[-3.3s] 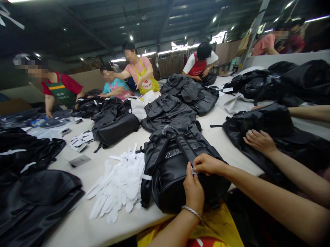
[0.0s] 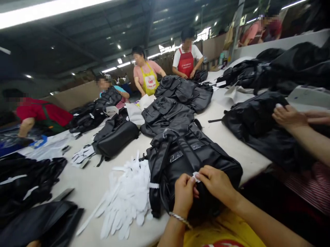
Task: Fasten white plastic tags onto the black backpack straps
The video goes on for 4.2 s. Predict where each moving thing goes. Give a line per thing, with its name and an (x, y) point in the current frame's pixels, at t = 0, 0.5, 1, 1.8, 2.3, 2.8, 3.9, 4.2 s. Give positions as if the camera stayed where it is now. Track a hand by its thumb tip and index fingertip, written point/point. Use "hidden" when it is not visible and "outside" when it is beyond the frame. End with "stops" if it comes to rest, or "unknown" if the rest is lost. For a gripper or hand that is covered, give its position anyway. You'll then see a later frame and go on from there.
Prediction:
white plastic tag: (196, 177) (201, 175) (199, 169) (202, 172) (205, 172) (204, 174) (215, 167) (215, 170)
left hand: (195, 177)/(195, 184) (197, 177)/(199, 182) (193, 171)/(195, 173) (198, 176)/(200, 180) (202, 179)/(206, 184) (200, 179)/(203, 183) (218, 169)/(209, 163) (216, 168)/(208, 165)
right hand: (198, 173)/(203, 180) (202, 172)/(208, 179) (212, 165)/(213, 171) (209, 171)/(211, 175) (210, 173)/(212, 178) (209, 174)/(211, 180) (219, 162)/(217, 166) (217, 163)/(218, 169)

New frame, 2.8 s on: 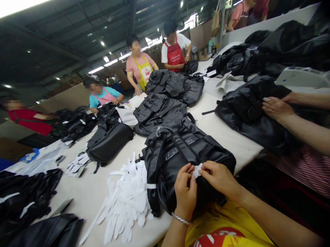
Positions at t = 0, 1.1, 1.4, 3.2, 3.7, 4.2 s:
black backpack with straps: (184, 162) (184, 162) (184, 162) (178, 147) (170, 140) (123, 131)
white plastic tag: (197, 171) (206, 163) (207, 165) hidden hidden (146, 133)
left hand: (192, 177)/(196, 180) (209, 164)/(201, 159) (207, 164)/(200, 161) (156, 149)/(150, 146) (156, 141)/(152, 139) (71, 109)/(64, 108)
right hand: (202, 170)/(204, 175) (210, 157)/(209, 161) (209, 158)/(210, 164) unknown

